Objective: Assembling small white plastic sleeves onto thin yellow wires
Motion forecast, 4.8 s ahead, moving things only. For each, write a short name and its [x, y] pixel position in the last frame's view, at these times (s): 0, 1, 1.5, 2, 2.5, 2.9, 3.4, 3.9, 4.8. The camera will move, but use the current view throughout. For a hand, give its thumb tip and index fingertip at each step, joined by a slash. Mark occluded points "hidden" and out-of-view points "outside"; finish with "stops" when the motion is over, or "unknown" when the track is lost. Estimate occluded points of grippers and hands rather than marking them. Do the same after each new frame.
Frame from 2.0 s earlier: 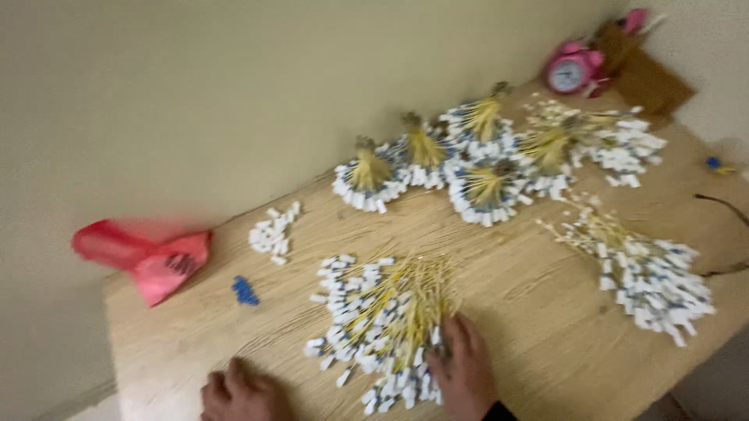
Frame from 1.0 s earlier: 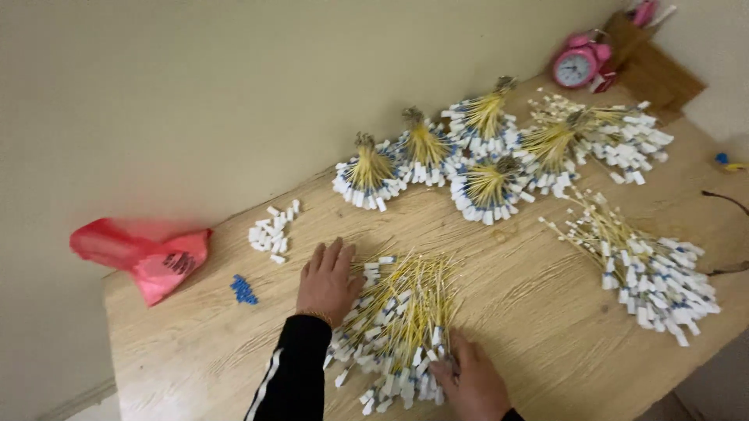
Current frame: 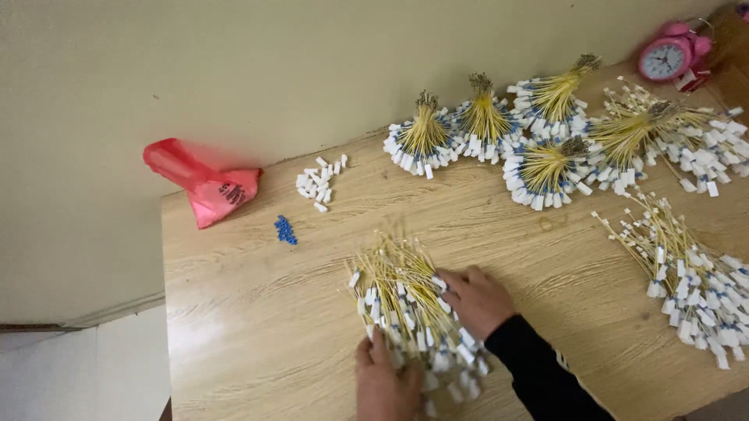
loose bunch of yellow wires with white connectors: [410, 310] [437, 312] [444, 313] [438, 302] [438, 293] [449, 281] [424, 273] stops
left hand: [414, 366]/[375, 329] [380, 338]/[380, 323] [405, 347]/[399, 335] [442, 351]/[442, 317] [423, 364]/[419, 303] [468, 353]/[441, 302] [322, 330]/[284, 309] [299, 314]/[262, 302] [302, 315]/[264, 306]
right hand: [446, 294]/[437, 273] [508, 348]/[526, 322] [484, 347]/[507, 319] [500, 344]/[521, 314] [441, 369]/[471, 328] [492, 338]/[507, 289] [417, 385]/[428, 336] [353, 303]/[343, 281] [268, 193]/[256, 184]

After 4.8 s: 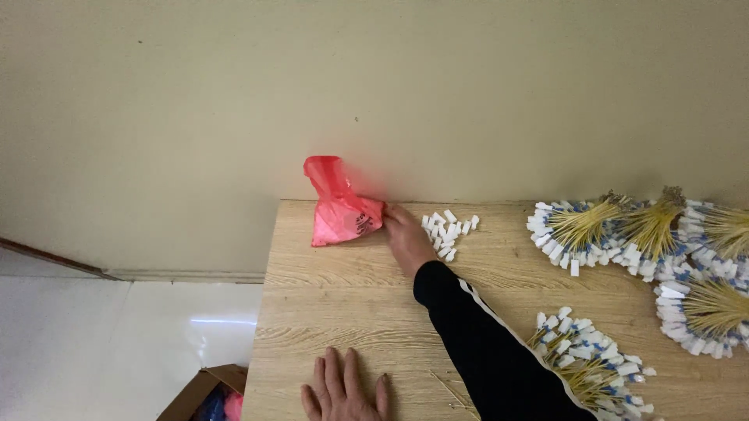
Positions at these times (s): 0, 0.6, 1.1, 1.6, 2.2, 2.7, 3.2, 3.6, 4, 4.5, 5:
left hand: [385, 375]/[349, 351] [385, 374]/[348, 349] [390, 373]/[356, 346] [395, 376]/[360, 348] [393, 379]/[361, 351] [392, 378]/[358, 349] [382, 371]/[349, 347] [382, 369]/[350, 344] [381, 369]/[351, 345] [382, 371]/[349, 345] [334, 219]/[325, 182]
right hand: [381, 229]/[372, 215] [492, 233]/[491, 216] [505, 264]/[503, 262] [422, 272]/[416, 246] [412, 307]/[410, 275] [398, 319]/[396, 282] outside/[407, 414] outside outside outside outside

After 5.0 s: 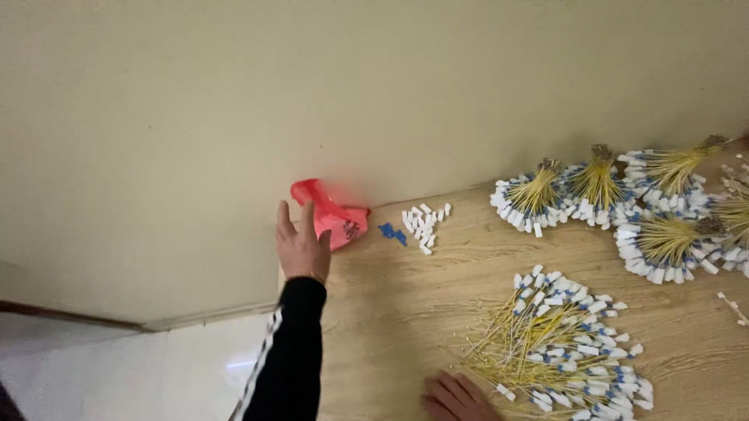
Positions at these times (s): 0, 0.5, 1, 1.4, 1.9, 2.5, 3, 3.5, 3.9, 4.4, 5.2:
red plastic bag: [337, 220] [333, 244] outside outside outside outside outside outside outside outside outside
left hand: [325, 233]/[310, 203] [320, 241]/[313, 241] outside outside outside outside outside outside outside outside outside
right hand: [432, 411]/[423, 399] outside/[422, 402] [441, 376]/[432, 359] outside outside outside [484, 413]/[476, 388] outside outside outside outside

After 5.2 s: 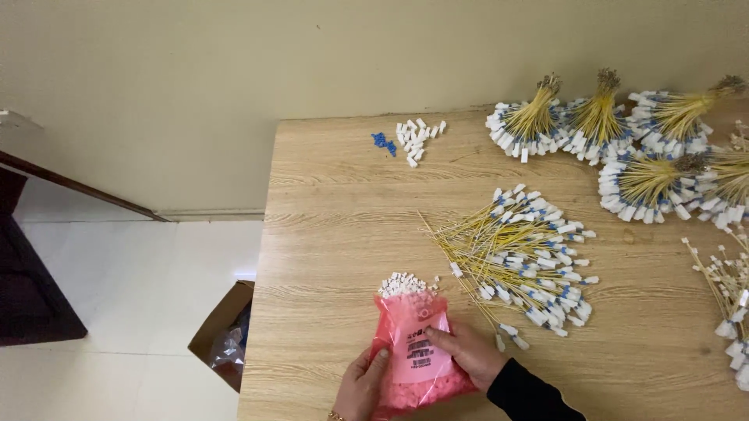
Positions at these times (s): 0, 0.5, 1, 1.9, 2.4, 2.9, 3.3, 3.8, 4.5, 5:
red plastic bag: [417, 354] [417, 369] [413, 368] [382, 366] [407, 303] [349, 149] [341, 115] [337, 110] [345, 118] [345, 118]
left hand: [387, 353]/[396, 346] [389, 365]/[395, 346] [392, 370]/[389, 345] [392, 400]/[376, 359] [368, 308]/[360, 281] [350, 280]/[322, 264] [347, 277]/[321, 265] [344, 275]/[318, 261] stops
right hand: [425, 332]/[418, 331] [424, 350]/[418, 350] [418, 355]/[412, 354] [411, 384]/[399, 357] [443, 309]/[438, 298] [367, 138]/[364, 136] [369, 120]/[375, 94] [368, 116]/[375, 123] [462, 194]/[462, 197] [453, 263]/[464, 259]

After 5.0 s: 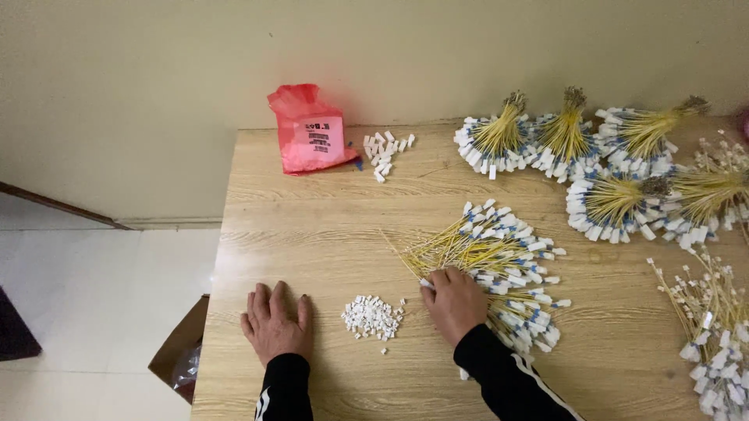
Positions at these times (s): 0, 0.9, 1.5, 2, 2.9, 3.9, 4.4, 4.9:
single yellow wire with white connector: [426, 283] [427, 301] [437, 313] [441, 333] [429, 348] [447, 320] [447, 318] [445, 326]
single tiny white sleeve: hidden hidden hidden hidden hidden hidden [407, 302] [428, 323]
left hand: [305, 300]/[279, 284] [425, 297]/[429, 300] [422, 302]/[442, 312] [439, 332]/[442, 339] [418, 349]/[415, 358] [399, 299]/[395, 297] [409, 307]/[406, 309] [431, 334]/[430, 326]
right hand: [424, 287]/[435, 283] [461, 295]/[463, 271] [462, 298]/[450, 292] [458, 331]/[447, 308] [425, 348]/[419, 347] [441, 318]/[439, 316] [441, 315]/[444, 324] [439, 323]/[443, 332]

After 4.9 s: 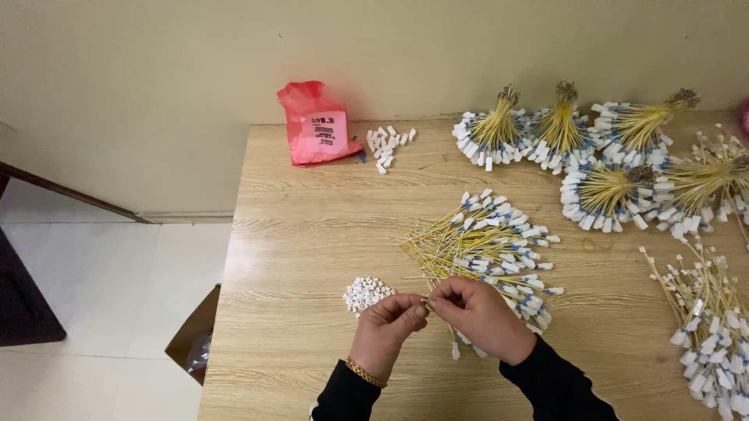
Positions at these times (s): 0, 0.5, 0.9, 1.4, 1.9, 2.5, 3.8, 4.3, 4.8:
single yellow wire with white connector: [437, 303] [436, 298] [433, 302] [431, 304] [431, 304] [432, 288] [431, 273] stops
single tiny white sleeve: [421, 302] [415, 297] [411, 299] [410, 301] [415, 302] [420, 287] [414, 268] stops
left hand: [424, 311]/[423, 304] [414, 303]/[418, 296] [413, 306]/[409, 294] [406, 303]/[411, 296] [410, 306]/[413, 297] [418, 289]/[422, 281] [407, 272]/[410, 262] stops
right hand: [430, 301]/[434, 309] [430, 295]/[432, 304] [427, 299]/[429, 309] [427, 302]/[433, 314] [426, 301]/[433, 315] [427, 285]/[439, 298] [430, 271]/[435, 270] stops

